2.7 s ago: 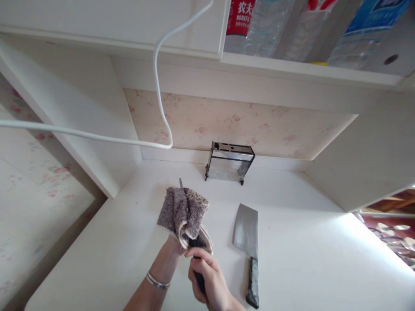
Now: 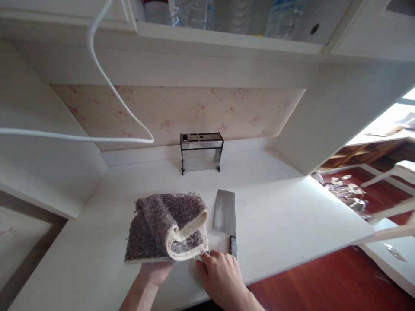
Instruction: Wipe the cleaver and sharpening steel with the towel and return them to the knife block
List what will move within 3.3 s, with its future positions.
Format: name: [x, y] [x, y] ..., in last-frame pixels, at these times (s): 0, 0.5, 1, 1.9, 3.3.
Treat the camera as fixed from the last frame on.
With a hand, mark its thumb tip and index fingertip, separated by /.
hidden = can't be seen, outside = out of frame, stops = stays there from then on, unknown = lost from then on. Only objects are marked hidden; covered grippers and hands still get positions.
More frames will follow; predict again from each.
gray-purple towel: hidden [179, 226] [218, 220] [269, 191] [269, 191]
dark-handled cleaver: [227, 223] [227, 223] [227, 223] [227, 223] [239, 136]
right hand: [203, 261]/[203, 265] [225, 227]/[219, 231] [238, 210]/[235, 207] unknown

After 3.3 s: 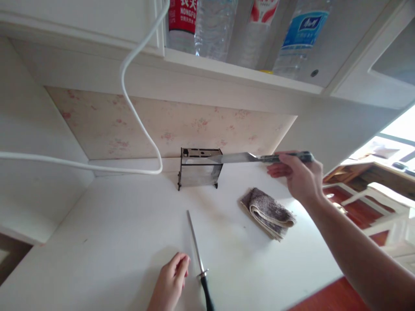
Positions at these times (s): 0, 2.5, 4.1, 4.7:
black-handled sharpening steel: [201, 268] [196, 235] hidden [204, 142]
dark-handled cleaver: [245, 158] [217, 149] stops
left hand: [191, 257]/[191, 267] [207, 263]/[212, 271] unknown
right hand: [278, 156]/[274, 155] [262, 236]/[255, 234] [257, 236]/[251, 235] [258, 235]/[253, 235]

